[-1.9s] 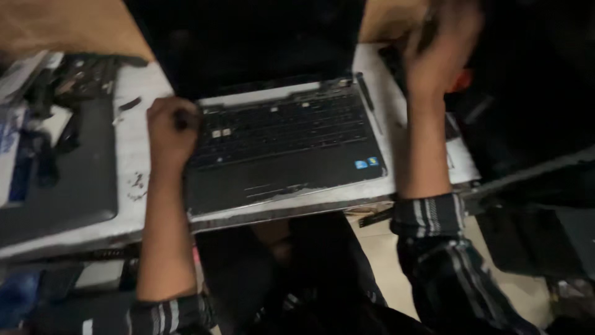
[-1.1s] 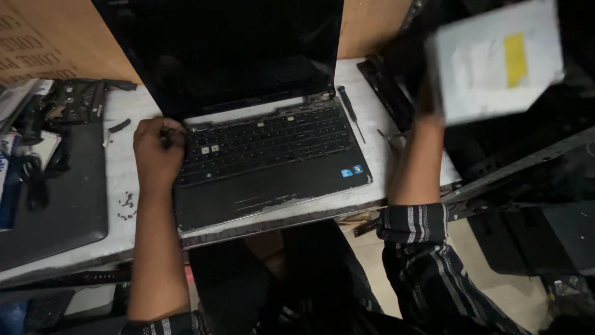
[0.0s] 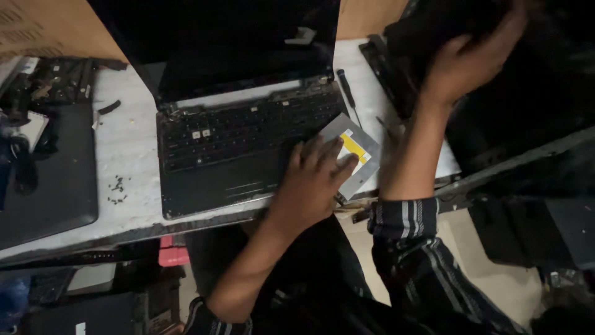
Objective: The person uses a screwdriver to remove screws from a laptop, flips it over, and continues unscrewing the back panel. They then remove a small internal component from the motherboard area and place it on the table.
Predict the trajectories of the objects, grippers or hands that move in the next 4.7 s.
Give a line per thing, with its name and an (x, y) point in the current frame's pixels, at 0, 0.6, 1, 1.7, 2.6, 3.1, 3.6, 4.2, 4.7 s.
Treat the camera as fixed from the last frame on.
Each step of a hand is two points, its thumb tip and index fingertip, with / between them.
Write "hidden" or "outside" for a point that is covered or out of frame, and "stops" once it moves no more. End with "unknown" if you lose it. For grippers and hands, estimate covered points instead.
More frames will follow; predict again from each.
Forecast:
black Dell laptop: (251, 126) (251, 126) (251, 126) (276, 110) (307, 82) (317, 72) (325, 63) (344, 80) (344, 80)
silver optical drive: (346, 156) (405, 122) (443, 106) (522, 72) stops
black panel with orange sticker: (483, 37) (507, 37) (472, 72) (588, 31) stops
left hand: (334, 187)/(355, 155) (423, 104)/(452, 79) (234, 146)/(231, 123) (152, 147)/(149, 135) (226, 101)/(222, 82) (245, 85)/(240, 58) (261, 73)/(253, 45) (316, 37)/(302, 7) (328, 63)/(321, 35)
right hand: (474, 27)/(516, 1) (544, 91)/(582, 81) (457, 134)/(493, 145) (265, 114)/(246, 94) (322, 51)/(306, 41) (341, 30)/(325, 21) (364, 16)/(340, 14) (327, 35)/(322, 18) (439, 30)/(440, 31)

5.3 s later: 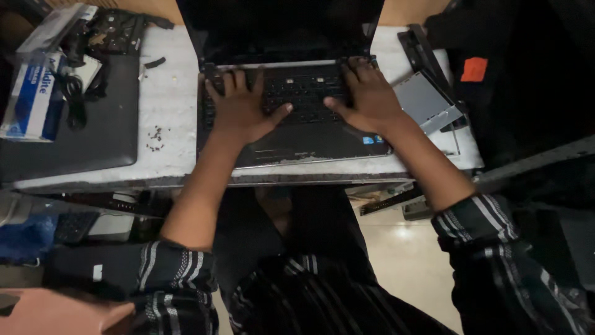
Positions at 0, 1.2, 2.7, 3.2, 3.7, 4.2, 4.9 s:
left hand: (293, 108)/(260, 64) (314, 185)/(308, 143) (273, 199)/(223, 162) (269, 209)/(221, 174) (267, 157)/(222, 132) (278, 155)/(227, 128) (309, 133)/(296, 126)
right hand: (325, 102)/(345, 66) (318, 186)/(330, 137) (355, 190)/(385, 148) (360, 204)/(395, 156) (344, 152)/(380, 116) (343, 138)/(373, 117) (314, 126)/(321, 124)

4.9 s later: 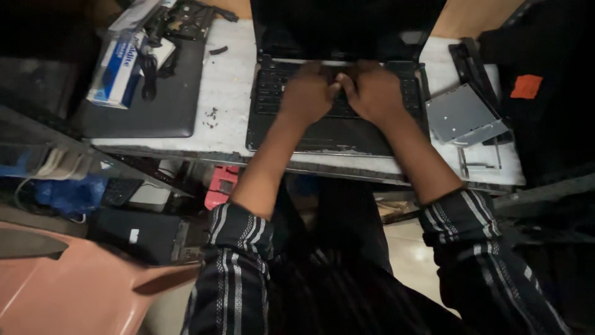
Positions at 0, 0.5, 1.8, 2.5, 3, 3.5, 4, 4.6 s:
black Dell laptop: (337, 86) (337, 86) (308, 61) (301, 55) (301, 52) (300, 55) (291, 72) (287, 79)
left hand: (335, 87)/(325, 80) (271, 58)/(255, 55) (238, 49)/(240, 50) (234, 42)/(242, 45) (235, 42)/(243, 42) (234, 39)/(242, 42) (222, 50)/(232, 48) (210, 52)/(218, 46)
right hand: (341, 76)/(348, 79) (275, 69)/(280, 60) (259, 51)/(261, 44) (253, 46)/(255, 34) (256, 46)/(256, 34) (242, 39)/(252, 41) (238, 52)/(249, 51) (366, 48)/(370, 56)

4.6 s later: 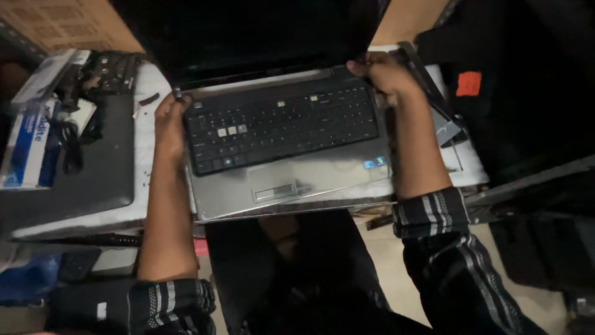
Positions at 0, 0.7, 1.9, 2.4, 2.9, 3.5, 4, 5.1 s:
black Dell laptop: (281, 116) (278, 123) (276, 121) (283, 124) (280, 125) (293, 134) (295, 125) (272, 102)
left hand: (185, 99)/(192, 91) (183, 107)/(188, 106) (174, 105)/(174, 109) (187, 105)/(184, 102) (175, 112)/(176, 99) (178, 102)/(187, 97) (178, 87)/(188, 93) (118, 84)/(152, 94)
right hand: (350, 66)/(354, 72) (358, 83)/(354, 82) (396, 84)/(409, 71) (381, 13)/outside (319, 70)/(300, 57) (330, 181)/(318, 170) (334, 168)/(316, 160) (278, 22)/(300, 26)

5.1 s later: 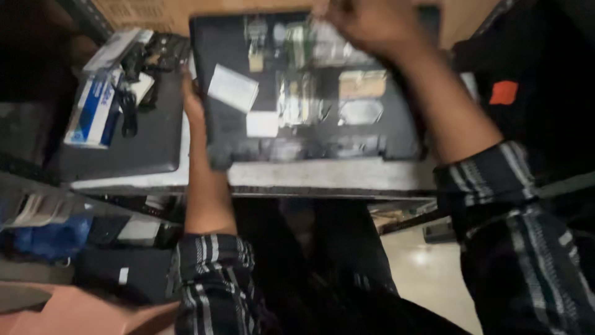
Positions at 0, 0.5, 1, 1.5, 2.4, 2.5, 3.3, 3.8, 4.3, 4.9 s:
black Dell laptop: (311, 88) (306, 119) (315, 129) stops
silver optical drive: (442, 121) (442, 121) (440, 137) (454, 146) (380, 171) stops
dark green-handled screwdriver: hidden hidden hidden hidden hidden hidden hidden hidden (266, 92) (215, 105)
left hand: (183, 58)/(208, 70) (238, 87)/(234, 90) (231, 96)/(231, 95) (228, 100)/(229, 97) (228, 100)/(229, 99) (228, 97)/(229, 97) (220, 101)/(219, 100) (215, 105)/(214, 105) (181, 98)/(182, 97) (160, 192)/(159, 179)
right hand: (329, 17)/(345, 24) (324, 57)/(324, 51) (434, 135)/(445, 116) (429, 170)/(421, 127) (422, 96)/(430, 87) (423, 91)/(433, 81) (297, 284)/(277, 255) (264, 296)/(233, 281) (225, 119)/(217, 107) (217, 100)/(225, 63)

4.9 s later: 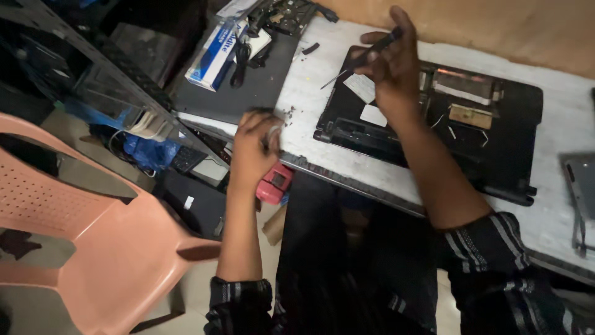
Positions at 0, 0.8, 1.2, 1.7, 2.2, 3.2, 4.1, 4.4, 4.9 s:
dark green-handled screwdriver: (364, 57) (344, 73) (341, 76) (352, 69) (358, 68) (321, 104) (309, 103) (310, 99) (315, 103)
left hand: (275, 133)/(279, 120) (266, 121)/(270, 115) (306, 120)/(307, 115) (317, 125)/(318, 119) (311, 131)/(314, 125) (305, 127)/(314, 121) (297, 129)/(308, 120) (288, 120)/(296, 112) (314, 122)/(309, 92)
right hand: (371, 51)/(396, 10) (347, 69)/(364, 30) (345, 69)/(364, 30) (358, 64)/(384, 29) (372, 57)/(399, 26) (312, 104)/(312, 69) (298, 113)/(295, 79) (302, 104)/(296, 71) (306, 103)/(303, 76)

